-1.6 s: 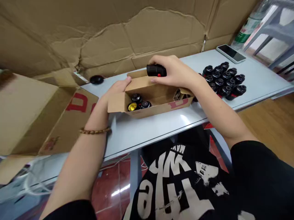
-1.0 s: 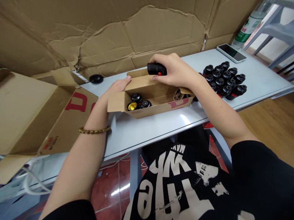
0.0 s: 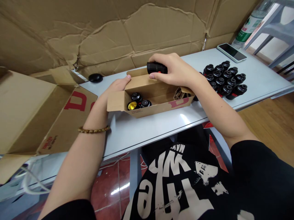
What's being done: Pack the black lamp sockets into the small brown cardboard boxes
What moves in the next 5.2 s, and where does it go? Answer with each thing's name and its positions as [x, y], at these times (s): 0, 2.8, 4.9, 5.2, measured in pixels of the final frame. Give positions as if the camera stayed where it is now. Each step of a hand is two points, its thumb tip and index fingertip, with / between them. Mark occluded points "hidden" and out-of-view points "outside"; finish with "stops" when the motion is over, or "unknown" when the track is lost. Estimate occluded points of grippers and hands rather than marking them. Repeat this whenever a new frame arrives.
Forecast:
black lamp socket with red switch: [157, 68] [147, 91] [143, 95] [143, 95]
black lamp socket with red switch: hidden hidden [145, 84] [155, 80]
right hand: [152, 76]/[150, 71] [148, 98]/[146, 96] [140, 100]/[139, 85] [147, 89]/[150, 83]

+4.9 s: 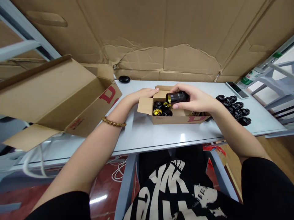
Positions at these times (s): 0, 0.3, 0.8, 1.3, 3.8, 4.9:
right hand: [172, 108]/[170, 97] [174, 101]/[175, 97] [176, 103]/[176, 97] stops

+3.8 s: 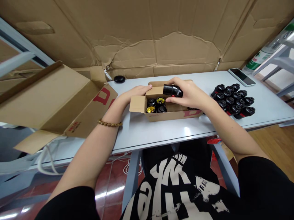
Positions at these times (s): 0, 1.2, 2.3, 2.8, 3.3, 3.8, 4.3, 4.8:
black lamp socket with red switch: [173, 91] [173, 93] [172, 92] [172, 93] [172, 93] [174, 98] [172, 103] [171, 106]
right hand: [167, 99]/[167, 89] [167, 99]/[168, 93] [166, 99]/[164, 91] [170, 99]/[168, 93] [166, 99]/[164, 89] [169, 105]/[171, 99] [171, 109]/[167, 103] [169, 108]/[169, 108]

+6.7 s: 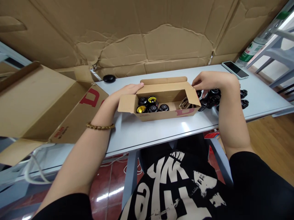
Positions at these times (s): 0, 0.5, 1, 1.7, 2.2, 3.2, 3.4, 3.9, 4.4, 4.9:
black lamp socket with red switch: [198, 92] [194, 86] [186, 69] [178, 77] [175, 78] [171, 82] [171, 82] [170, 85] [170, 84] [168, 83]
right hand: [191, 92]/[192, 94] [194, 93]/[191, 92] [180, 79]/[176, 64] [168, 88]/[169, 72] [167, 89]/[164, 76] [165, 90]/[163, 80] [165, 91]/[164, 80] [169, 92]/[162, 84] [170, 91]/[163, 82] [162, 89]/[160, 79]

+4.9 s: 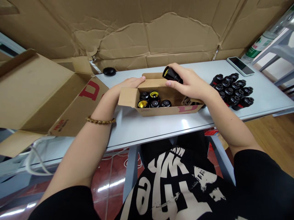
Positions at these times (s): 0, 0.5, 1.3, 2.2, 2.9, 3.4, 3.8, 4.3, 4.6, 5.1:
right hand: [165, 83]/[163, 73] [169, 87]/[164, 78] [166, 88]/[163, 75] [169, 89]/[162, 74] [170, 87]/[162, 73] [163, 87]/[160, 71] [166, 85]/[160, 73] [165, 89]/[160, 77] stops

